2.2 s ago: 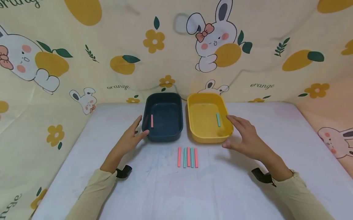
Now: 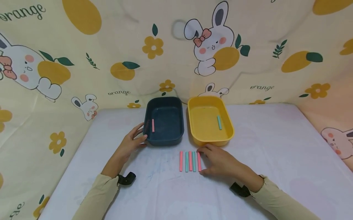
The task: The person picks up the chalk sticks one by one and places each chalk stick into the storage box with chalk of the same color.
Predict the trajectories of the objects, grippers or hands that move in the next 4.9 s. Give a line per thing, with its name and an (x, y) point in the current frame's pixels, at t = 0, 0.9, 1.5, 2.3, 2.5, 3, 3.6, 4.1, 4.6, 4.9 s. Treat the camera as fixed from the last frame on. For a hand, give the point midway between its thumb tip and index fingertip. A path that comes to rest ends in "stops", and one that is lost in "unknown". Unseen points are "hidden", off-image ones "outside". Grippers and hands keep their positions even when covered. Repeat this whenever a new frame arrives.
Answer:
pink chalk stick: (199, 161) (192, 156) (186, 150) (169, 135) (166, 133) (161, 130) (157, 127) stops
right hand: (201, 163) (195, 156) (189, 151) (171, 135) (168, 133) (164, 130) (160, 127) stops

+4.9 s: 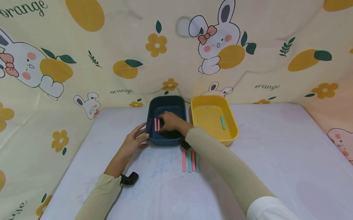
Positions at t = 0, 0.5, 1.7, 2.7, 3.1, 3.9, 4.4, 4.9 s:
right hand: (161, 125) (161, 124) (178, 138) (195, 161) (195, 162) (194, 162) (193, 161) (193, 157)

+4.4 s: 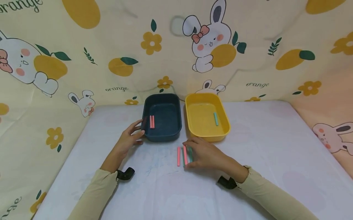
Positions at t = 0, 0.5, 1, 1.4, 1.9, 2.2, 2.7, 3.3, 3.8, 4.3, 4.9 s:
pink chalk stick: (185, 155) (185, 151) (183, 148) (180, 146) (175, 139) (173, 136) (169, 132) (167, 128) (161, 127) (158, 125) (156, 123)
right hand: (188, 156) (187, 152) (185, 148) (182, 146) (177, 139) (175, 136) (172, 133) (170, 128) (163, 127) (161, 125) (158, 123)

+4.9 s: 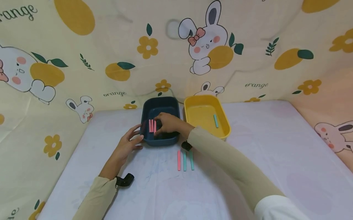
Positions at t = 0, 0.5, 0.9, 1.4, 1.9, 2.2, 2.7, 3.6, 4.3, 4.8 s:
right hand: (157, 127) (157, 125) (157, 126) (156, 126) (154, 122) (156, 121) (163, 127) (180, 152) (181, 161) (181, 161)

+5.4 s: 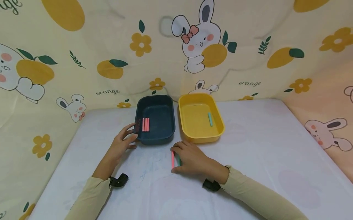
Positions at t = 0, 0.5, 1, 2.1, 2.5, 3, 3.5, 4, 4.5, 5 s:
pink chalk stick: (173, 159) (172, 159) (172, 157) (171, 155) (169, 153) (168, 148) (166, 145) (164, 142) (161, 138) (159, 134)
right hand: (175, 160) (174, 159) (173, 157) (173, 156) (171, 154) (169, 149) (168, 146) (166, 143) (163, 139) (161, 134)

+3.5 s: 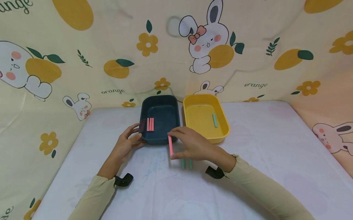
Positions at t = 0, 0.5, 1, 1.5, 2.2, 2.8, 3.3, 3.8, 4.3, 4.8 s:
pink chalk stick: (170, 145) (169, 142) (166, 139) (163, 134) (163, 126) (162, 125) (160, 125) (157, 125) stops
right hand: (173, 146) (171, 143) (167, 140) (165, 134) (166, 126) (165, 125) (162, 125) (159, 125) stops

